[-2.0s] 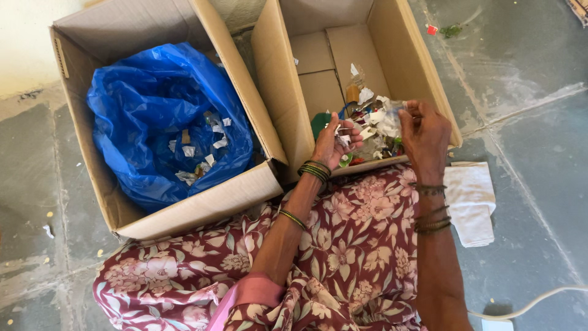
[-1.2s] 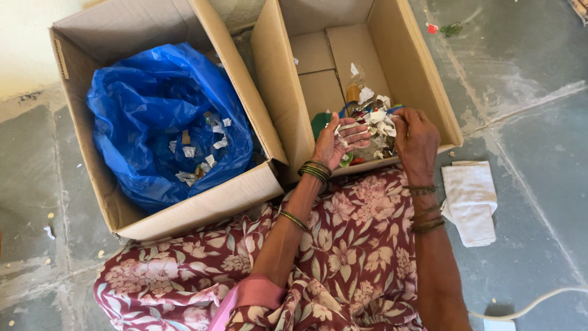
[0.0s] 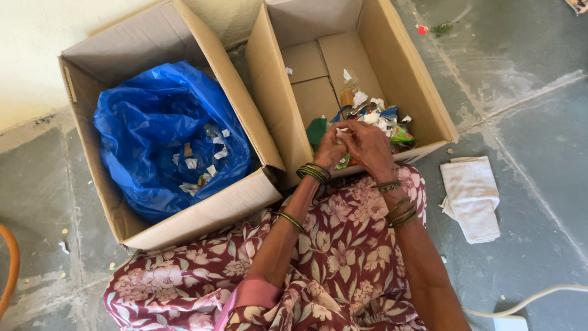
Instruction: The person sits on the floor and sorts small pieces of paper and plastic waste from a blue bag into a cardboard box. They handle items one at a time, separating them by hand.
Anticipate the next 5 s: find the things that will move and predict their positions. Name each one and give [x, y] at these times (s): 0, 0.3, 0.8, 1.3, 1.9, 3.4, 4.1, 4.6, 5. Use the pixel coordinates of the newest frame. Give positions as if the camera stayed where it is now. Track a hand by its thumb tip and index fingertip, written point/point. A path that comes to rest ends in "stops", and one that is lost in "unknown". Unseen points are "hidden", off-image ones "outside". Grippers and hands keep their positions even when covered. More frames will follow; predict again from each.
blue plastic bag: [172, 138] [172, 138] [172, 138] [172, 132] [155, 130] [180, 130] [201, 140] [194, 137] [175, 141]
handful of mixed paper and wrapper scraps: [202, 165] [202, 165] [202, 165] [202, 165] [202, 165] hidden [184, 115] [165, 97] [255, 90]
left hand: [359, 140]/[355, 124] [366, 157]/[351, 110] [198, 162]/[189, 153] [171, 202]/[180, 188] [169, 209]/[163, 191] [207, 129]/[206, 126] [180, 103]/[181, 109] [146, 72]/[155, 84] [244, 62]/[255, 73]
right hand: [342, 135]/[341, 125] [373, 125]/[375, 122] [271, 140]/[270, 129] [241, 149]/[242, 150] [230, 163]/[245, 159] [215, 158]/[183, 126] [257, 173]/[255, 173] [215, 169]/[207, 156] [317, 111]/[313, 103]

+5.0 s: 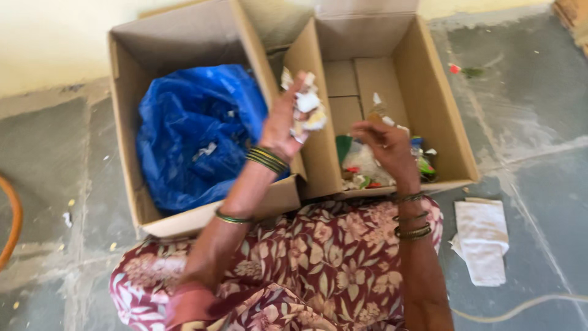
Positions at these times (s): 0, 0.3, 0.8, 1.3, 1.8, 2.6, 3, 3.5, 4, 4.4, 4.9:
handful of mixed paper and wrapper scraps: [306, 106] [387, 146] [383, 151] [371, 152] [366, 154] [378, 151] [384, 156] [358, 155] stops
left hand: [300, 78]/[308, 90] [386, 127]/[388, 139] [387, 137]/[385, 146] [372, 135]/[372, 148] [370, 135]/[370, 147] [381, 145]/[379, 156] [392, 164]/[389, 166] [355, 131]/[361, 143] stops
right hand: [358, 135]/[355, 127] [435, 124]/[417, 124] [397, 144]/[396, 139] [404, 140]/[400, 141] [405, 144]/[403, 146] [402, 138]/[402, 131] [398, 143]/[400, 143] [390, 153]/[388, 138] [384, 164]/[386, 155] [388, 148]/[394, 141] [403, 153]/[405, 153]

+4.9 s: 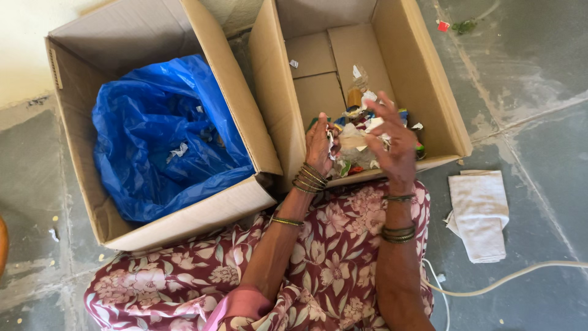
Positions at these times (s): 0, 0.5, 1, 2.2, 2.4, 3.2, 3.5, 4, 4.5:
left hand: [320, 114]/[331, 129] [325, 117]/[338, 131] [323, 117]/[337, 132] [309, 115]/[327, 125] [310, 114]/[330, 126] [309, 114]/[331, 128] [310, 115]/[330, 126] [318, 115]/[334, 128] [317, 115]/[334, 128]
right hand: [367, 139]/[370, 139] [342, 140]/[348, 132] [384, 125]/[385, 122] [334, 150]/[336, 143] [355, 144]/[357, 142] [375, 130]/[378, 130] [329, 155]/[334, 146] [341, 139]/[341, 132] [334, 157]/[334, 135]

